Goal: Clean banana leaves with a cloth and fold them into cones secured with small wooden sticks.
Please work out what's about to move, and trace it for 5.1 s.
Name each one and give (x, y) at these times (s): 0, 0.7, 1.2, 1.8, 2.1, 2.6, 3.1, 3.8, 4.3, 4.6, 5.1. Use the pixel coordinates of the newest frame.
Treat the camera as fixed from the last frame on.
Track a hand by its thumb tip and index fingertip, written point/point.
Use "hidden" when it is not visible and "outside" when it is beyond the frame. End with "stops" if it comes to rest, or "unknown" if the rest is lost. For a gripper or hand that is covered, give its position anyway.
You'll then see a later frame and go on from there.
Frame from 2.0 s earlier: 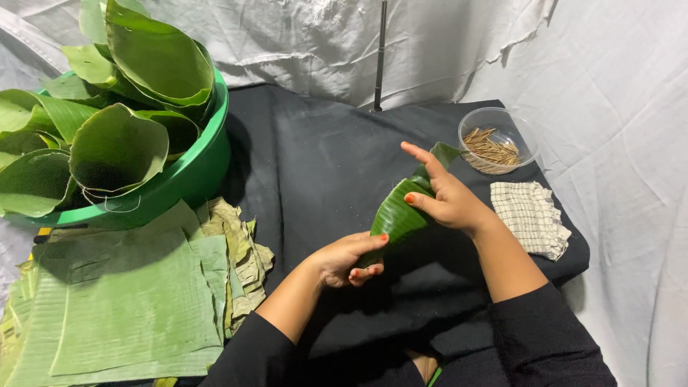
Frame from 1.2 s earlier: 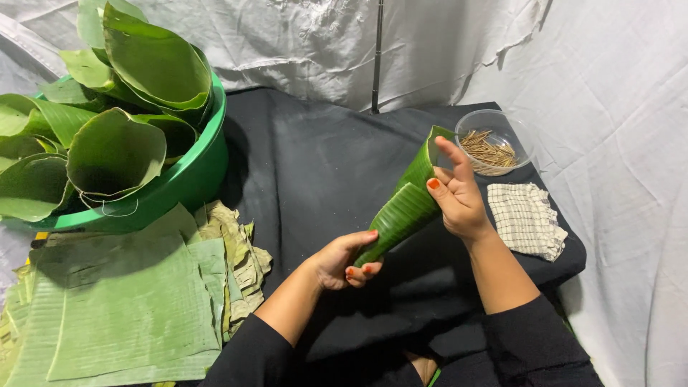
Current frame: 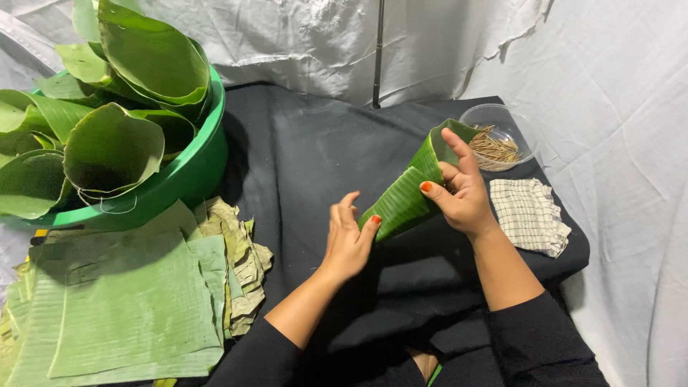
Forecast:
banana leaf cone: (411, 193) (406, 197) (401, 200) (404, 198) (398, 184) (426, 110) (431, 109) (436, 107) (439, 104) (439, 105) (444, 104)
left hand: (377, 220)/(358, 193) (390, 236)/(391, 236) (391, 262)/(396, 222) (392, 254)/(393, 223) (393, 239)/(392, 217) (453, 149)/(447, 144) (465, 149)/(457, 144) (466, 148)/(442, 139) (461, 151)/(439, 140) (462, 149)/(442, 139) (468, 150)/(448, 139)
right hand: (424, 187)/(448, 131) (415, 182)/(431, 129) (410, 181)/(417, 135) (401, 184)/(401, 146) (401, 155)/(406, 122) (544, 117)/(545, 109) (510, 134)/(503, 136) (502, 139)/(500, 142) (495, 147)/(494, 149) (501, 145)/(495, 148) (504, 149)/(504, 147)

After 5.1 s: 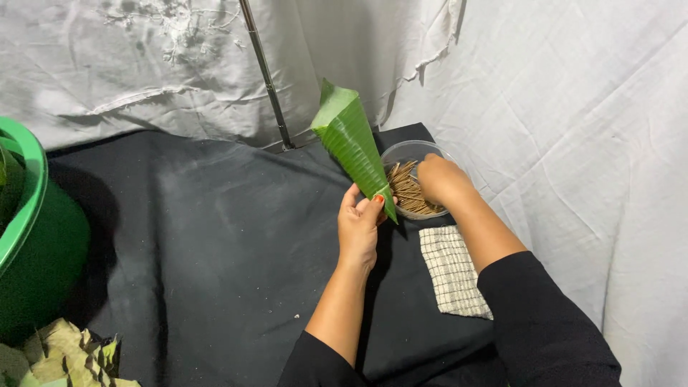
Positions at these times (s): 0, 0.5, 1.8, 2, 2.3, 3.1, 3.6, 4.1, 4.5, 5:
banana leaf cone: (351, 143) (350, 143) (355, 141) (351, 141) (350, 140) (350, 137) (356, 135) (374, 140) (382, 141) (382, 137)
right hand: (428, 184)/(429, 180) (421, 175)/(411, 161) (401, 189)/(404, 196) (397, 191)/(401, 196) (410, 187)/(414, 176) (403, 188)/(396, 193) (398, 190)/(392, 198) (402, 194)/(399, 196) stops

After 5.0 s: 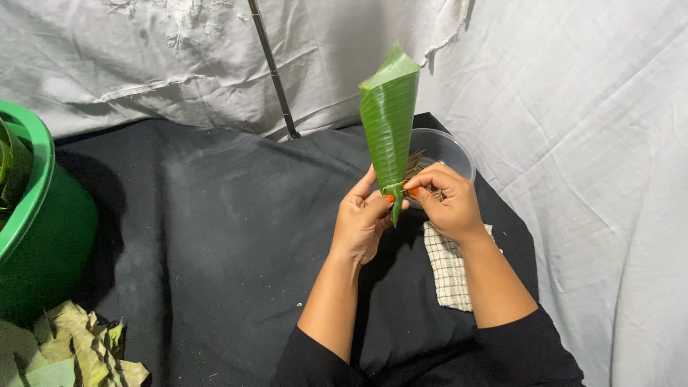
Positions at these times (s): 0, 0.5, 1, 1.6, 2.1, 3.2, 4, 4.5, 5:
banana leaf cone: (389, 127) (384, 123) (391, 125) (444, 133) (450, 139) (306, 250) outside outside outside
small wooden stick: (399, 187) (398, 185) (401, 187) (408, 208) (406, 216) hidden hidden hidden hidden
left hand: (390, 202)/(374, 166) (393, 200)/(375, 166) (403, 207)/(378, 166) (412, 223)/(410, 178) (402, 226)/(417, 197) (253, 274)/(267, 265) outside outside outside
right hand: (408, 186)/(408, 188) (405, 186)/(404, 188) (408, 189)/(410, 185) (420, 184)/(442, 140) (417, 196)/(434, 148) (397, 181)/(339, 159) (166, 139)/(114, 88) (58, 162)/(36, 140) (19, 218)/(38, 188)

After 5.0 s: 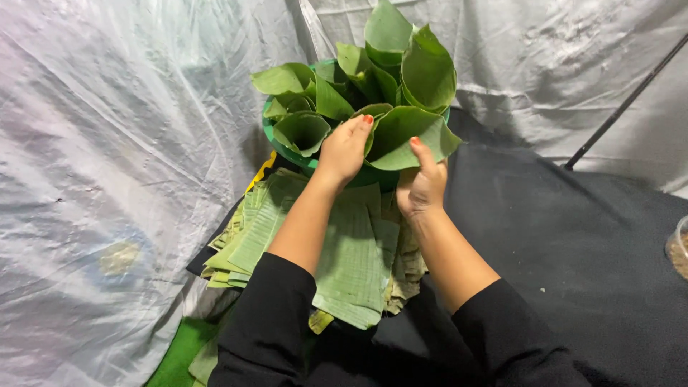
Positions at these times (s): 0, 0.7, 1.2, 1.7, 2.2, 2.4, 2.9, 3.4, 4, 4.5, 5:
banana leaf cone: (409, 138) (380, 137) stops
flat banana leaf piece: (344, 247) (344, 247) (344, 247) (344, 247) (317, 239) (313, 246) (335, 256) (419, 255) (549, 264) (571, 279) (584, 284)
left hand: (370, 119)/(370, 117) (339, 145)/(338, 127) (276, 221)/(280, 205) (280, 256)/(269, 238) (274, 252)/(267, 256) (266, 250)/(262, 247) (272, 267)/(276, 246) (345, 253)/(350, 230) (469, 257)/(477, 234) (492, 266)/(489, 244) (502, 275)/(510, 267)
right hand: (414, 141)/(426, 129) (424, 169)/(423, 159) (364, 228)/(360, 212) (348, 284)/(336, 267) (355, 276)/(360, 255) (363, 268)/(359, 254) (388, 267)/(384, 253) (477, 272)/(472, 260) (619, 298)/(620, 284) (682, 305)/outside outside

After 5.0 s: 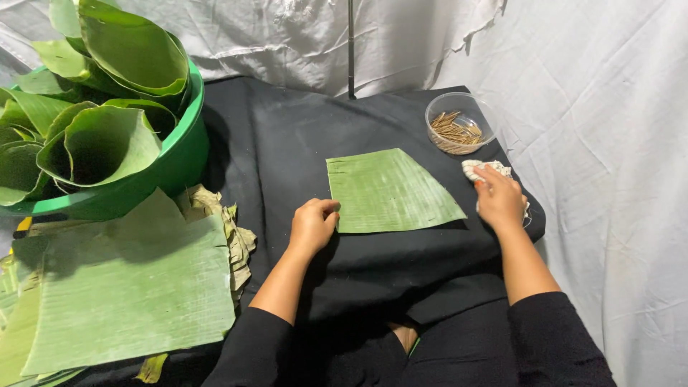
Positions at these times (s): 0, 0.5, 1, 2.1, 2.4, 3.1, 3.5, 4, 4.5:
white checked cloth: (492, 181) (416, 176) (381, 208) (401, 201) (425, 200) (409, 198) (397, 200) (418, 200) (364, 202)
left hand: (334, 217)/(338, 207) (340, 222)/(335, 200) (344, 225)/(334, 198) (344, 227)/(332, 196) (344, 227)/(332, 198) (344, 229)/(332, 198) stops
right hand: (480, 182)/(475, 170) (418, 180)/(412, 164) (370, 213)/(366, 193) (386, 208)/(389, 185) (406, 205)/(413, 182) (394, 206)/(395, 181) (379, 208)/(382, 183) (403, 209)/(404, 183) (350, 217)/(345, 192)

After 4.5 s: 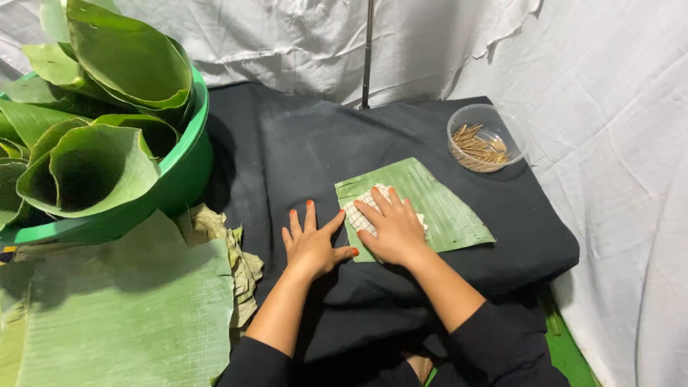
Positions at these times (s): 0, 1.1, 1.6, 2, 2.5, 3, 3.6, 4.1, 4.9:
white checked cloth: (376, 215) (407, 180) (446, 214) (406, 221) (439, 219) (399, 228) (408, 232) (403, 215) (360, 219)
left hand: (356, 251)/(341, 214) (354, 251)/(339, 215) (353, 249)/(338, 215) (354, 249)/(339, 214) (354, 248)/(339, 214) (356, 251)/(341, 214) (354, 252)/(340, 216) (452, 235)/(434, 203) (401, 222)/(395, 212)
right hand: (362, 233)/(357, 204) (388, 189)/(392, 167) (430, 225)/(435, 196) (384, 234)/(387, 207) (424, 228)/(425, 202) (387, 231)/(400, 194) (466, 219)/(459, 207) (468, 219)/(457, 215) (471, 219)/(465, 203)

